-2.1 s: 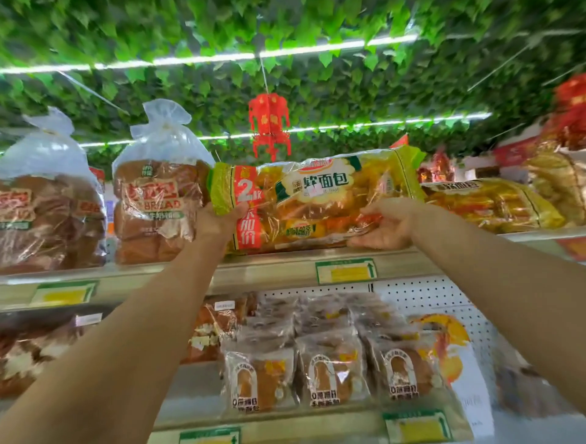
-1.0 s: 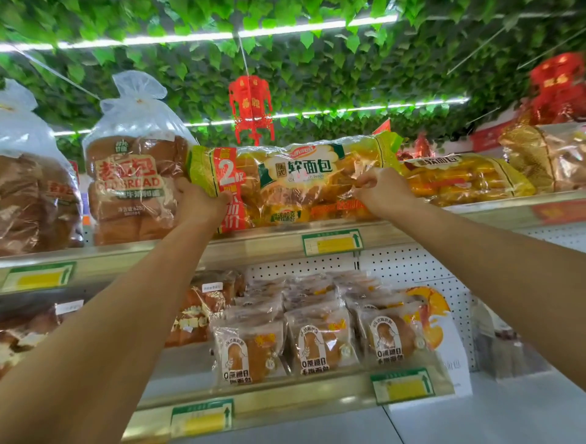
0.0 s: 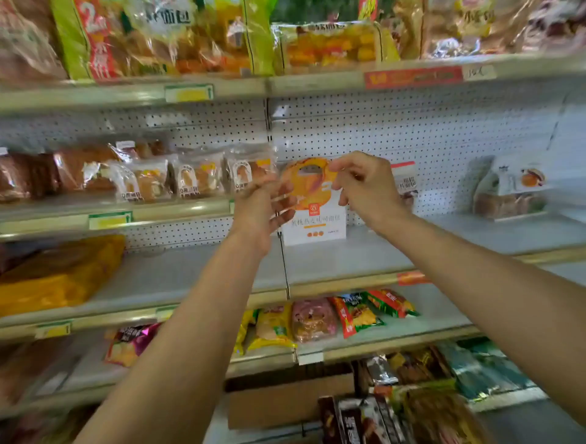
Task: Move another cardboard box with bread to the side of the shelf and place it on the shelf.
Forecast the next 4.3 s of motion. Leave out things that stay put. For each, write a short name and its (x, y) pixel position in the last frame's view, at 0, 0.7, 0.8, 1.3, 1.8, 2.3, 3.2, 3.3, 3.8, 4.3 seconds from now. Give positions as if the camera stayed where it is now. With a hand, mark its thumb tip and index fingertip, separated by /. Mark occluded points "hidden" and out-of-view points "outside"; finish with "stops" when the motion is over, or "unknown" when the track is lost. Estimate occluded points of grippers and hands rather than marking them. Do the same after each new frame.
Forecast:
gold-edged mini bread bag: (440, 419) (440, 419) (440, 419) (440, 419) (440, 419) outside (500, 441) (507, 435) (577, 384) outside
left hand: (281, 184)/(283, 181) (377, 344)/(378, 343) (375, 359)/(376, 359) (420, 415)/(425, 417) outside (442, 435)/outside (457, 412)/(459, 419) (463, 403)/(465, 410) (502, 387)/(442, 387) outside/(534, 374)
right hand: (347, 179)/(331, 172) (418, 339)/(410, 339) (420, 350)/(415, 350) (469, 411)/(466, 412) outside (475, 424)/(483, 437) (508, 417)/(504, 425) (520, 412)/(514, 418) outside/(566, 366) outside

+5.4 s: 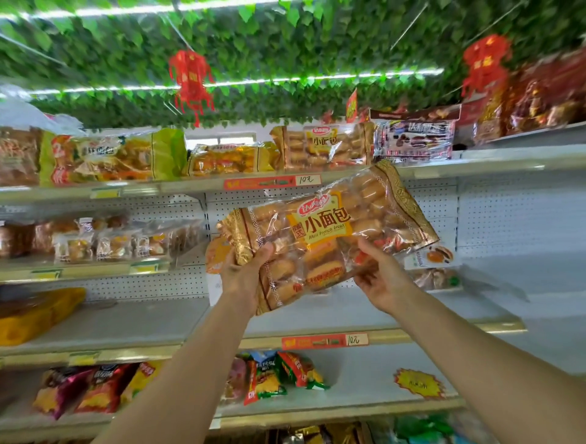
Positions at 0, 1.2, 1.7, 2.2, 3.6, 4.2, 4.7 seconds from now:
gold-edged mini bread bag: (328, 233) (322, 146) (322, 133) (321, 140) hidden hidden hidden
left hand: (279, 242)/(251, 240) (290, 145)/(268, 144) (291, 133)/(279, 131) (289, 141)/(273, 140) (309, 260)/(311, 262) (314, 383)/(316, 384) outside
right hand: (354, 242)/(355, 250) (344, 162)/(344, 162) (339, 152)/(340, 152) (339, 153)/(337, 147) (328, 263)/(325, 264) (339, 367)/(336, 369) outside

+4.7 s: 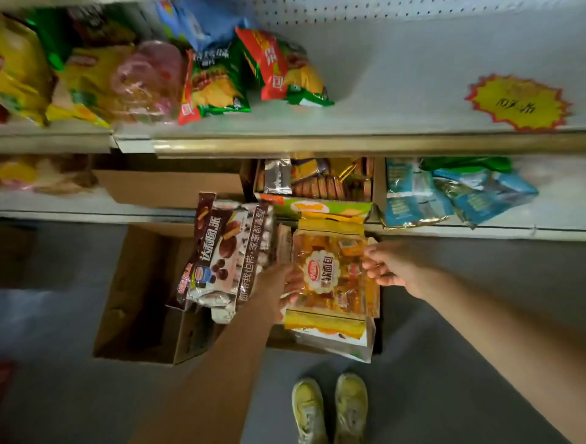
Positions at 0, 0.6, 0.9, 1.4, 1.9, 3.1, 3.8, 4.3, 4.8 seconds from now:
yellow soft bread bag: (328, 276) (329, 275) (329, 274) (327, 275) (325, 264) hidden hidden hidden hidden
left hand: (295, 267)/(300, 271) (301, 269)/(292, 275) (309, 263)/(302, 266) (307, 269)/(304, 268) (286, 232)/(282, 232) unknown
right hand: (371, 254)/(364, 255) (353, 264)/(360, 275) (343, 258)/(353, 268) (335, 267)/(341, 269) (344, 246)/(344, 245) unknown

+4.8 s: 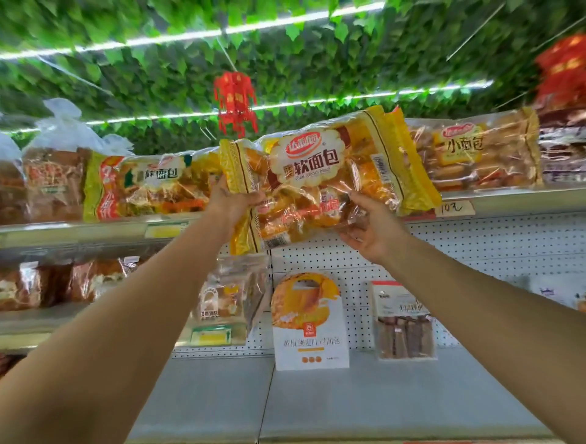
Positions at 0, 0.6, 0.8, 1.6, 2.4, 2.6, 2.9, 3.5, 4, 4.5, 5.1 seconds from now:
yellow soft bread bag: (325, 179) (309, 158) (309, 166) stops
left hand: (273, 186)/(230, 170) (262, 155)/(239, 137) (260, 165)/(252, 146) (265, 178)/(245, 163) (309, 250)/(308, 244) (330, 297)/(333, 288) (350, 392)/(352, 383) outside outside outside outside
right hand: (345, 195)/(345, 200) (332, 177)/(334, 176) (336, 180)/(335, 179) (353, 192)/(350, 193) (374, 273)/(364, 265) (381, 305)/(369, 296) (411, 391)/(397, 385) outside outside outside outside

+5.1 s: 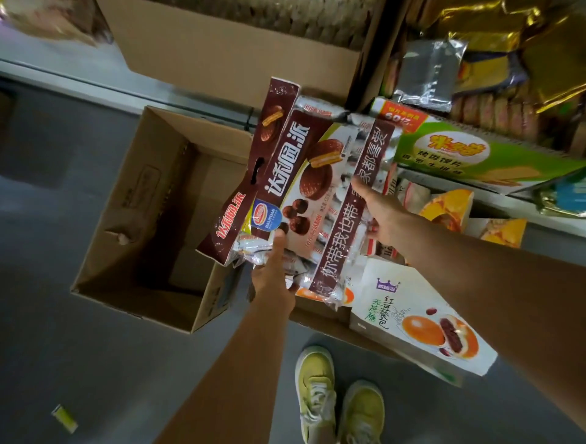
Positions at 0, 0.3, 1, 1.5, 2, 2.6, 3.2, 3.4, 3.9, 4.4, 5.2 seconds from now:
brown and white chocolate pie bag: (307, 197) (304, 197) (296, 283) hidden hidden hidden hidden hidden hidden hidden hidden
left hand: (285, 234)/(281, 252) (286, 225)/(279, 246) (218, 272)/(213, 274) unknown
right hand: (348, 174)/(358, 201) (345, 175)/(356, 197) (414, 196)/(418, 227) unknown

